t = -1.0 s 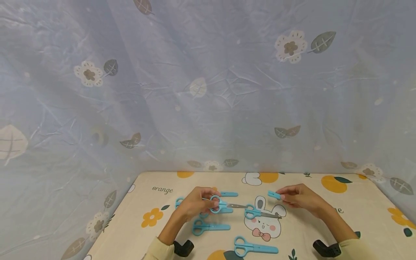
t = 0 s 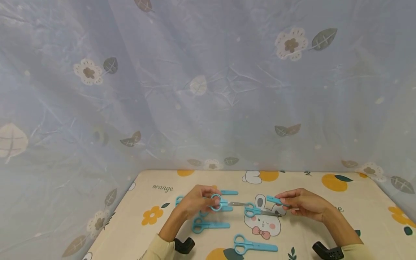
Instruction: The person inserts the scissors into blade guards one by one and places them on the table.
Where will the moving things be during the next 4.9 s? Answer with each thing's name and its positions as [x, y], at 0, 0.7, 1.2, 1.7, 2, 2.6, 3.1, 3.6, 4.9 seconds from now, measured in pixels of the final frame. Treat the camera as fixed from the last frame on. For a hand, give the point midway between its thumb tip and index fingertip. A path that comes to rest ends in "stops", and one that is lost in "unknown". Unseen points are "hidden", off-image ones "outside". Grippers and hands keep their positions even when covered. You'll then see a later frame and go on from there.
light blue scissors: [226, 204] [229, 202] [235, 199] [236, 198] [237, 198] [239, 200] [240, 202] [241, 203] [243, 206]
light blue blade guard: [274, 200] [271, 204] [269, 202] [266, 201] [264, 202] [261, 203] [259, 205] [258, 206] [257, 209]
left hand: [220, 198] [223, 195] [228, 194] [230, 193] [231, 193] [232, 196] [234, 197] [237, 198] [238, 201]
right hand: [276, 198] [272, 201] [271, 200] [268, 199] [266, 199] [263, 200] [261, 202] [259, 203] [258, 205]

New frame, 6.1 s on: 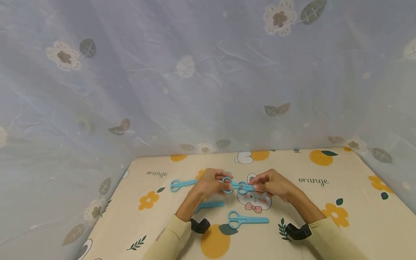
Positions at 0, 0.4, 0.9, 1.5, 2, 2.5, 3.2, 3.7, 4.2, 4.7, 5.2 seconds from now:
light blue scissors: [237, 186] [237, 186] [237, 187] [239, 188] [239, 189] [240, 189] [239, 186] [232, 177] [210, 176] [179, 186] [170, 195]
light blue blade guard: [249, 188] [249, 187] [248, 188] [249, 189] [249, 189] [248, 189] [249, 187] [245, 176] [222, 174] [191, 183] [182, 194]
left hand: [231, 182] [232, 182] [233, 183] [235, 185] [236, 186] [237, 187] [236, 182] [226, 174] [204, 173] [173, 184] [164, 192]
right hand: [249, 185] [250, 184] [249, 185] [249, 186] [249, 186] [249, 187] [250, 184] [257, 177] [271, 180] [280, 183] [282, 185]

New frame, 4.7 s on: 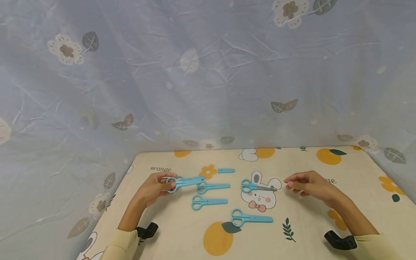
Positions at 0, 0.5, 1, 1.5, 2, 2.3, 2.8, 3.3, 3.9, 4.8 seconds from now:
light blue scissors: [182, 183] [172, 193] [174, 196] stops
light blue blade guard: [194, 181] [184, 191] [185, 194] stops
left hand: [176, 180] [167, 188] [169, 190] [169, 192] [168, 188] [168, 187] [175, 179] [195, 174] [219, 172] [243, 178]

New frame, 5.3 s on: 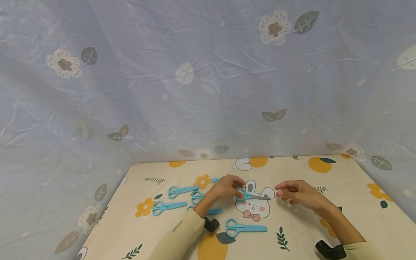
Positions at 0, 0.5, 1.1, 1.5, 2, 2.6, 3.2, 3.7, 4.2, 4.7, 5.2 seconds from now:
light blue scissors: [252, 196] [252, 196] [252, 196] [251, 197] [242, 191] [219, 186] [209, 180] [207, 179] [206, 178] [203, 177] [202, 177]
left hand: [243, 190] [244, 195] [245, 195] [243, 193] [234, 185] [212, 180] [203, 175] [202, 174] [200, 174] [198, 173] [196, 172]
right hand: [276, 190] [275, 191] [274, 192] [274, 192] [274, 190] [264, 185] [250, 180] [251, 180] [249, 182] [241, 178] [234, 175]

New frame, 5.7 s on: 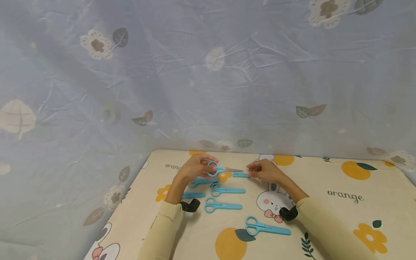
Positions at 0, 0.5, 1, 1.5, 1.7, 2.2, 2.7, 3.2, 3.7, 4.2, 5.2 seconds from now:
light blue scissors: [224, 170] [223, 169] [223, 169] [222, 168] [223, 169] [223, 169] [225, 170] [226, 171] [228, 173] [232, 172] [247, 175]
light blue blade guard: [241, 175] [240, 175] [243, 176] [243, 175] [245, 176] [256, 176] [272, 181] [283, 182] [286, 182] [286, 180] [278, 180]
left hand: [218, 164] [217, 164] [217, 163] [216, 164] [215, 164] [217, 164] [218, 165] [219, 166] [222, 168] [226, 168] [240, 170]
right hand: [247, 170] [242, 173] [243, 176] [244, 175] [246, 174] [258, 174] [274, 179] [284, 182] [288, 181] [287, 180] [279, 179]

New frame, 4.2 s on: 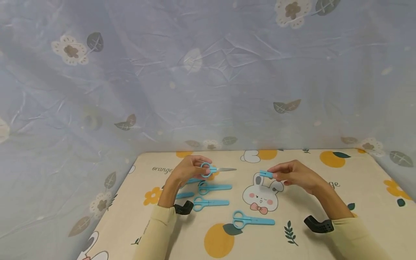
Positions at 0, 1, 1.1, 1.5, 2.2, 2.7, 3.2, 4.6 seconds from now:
light blue scissors: [216, 170] [230, 171] [231, 171] [233, 173] [236, 174] [239, 174] stops
light blue blade guard: [267, 174] [260, 174] [260, 174] [259, 175] [255, 175] [254, 175] stops
left hand: [211, 166] [224, 167] [224, 167] [226, 168] [231, 169] [233, 169] stops
right hand: [269, 174] [261, 174] [261, 174] [260, 175] [257, 175] stops

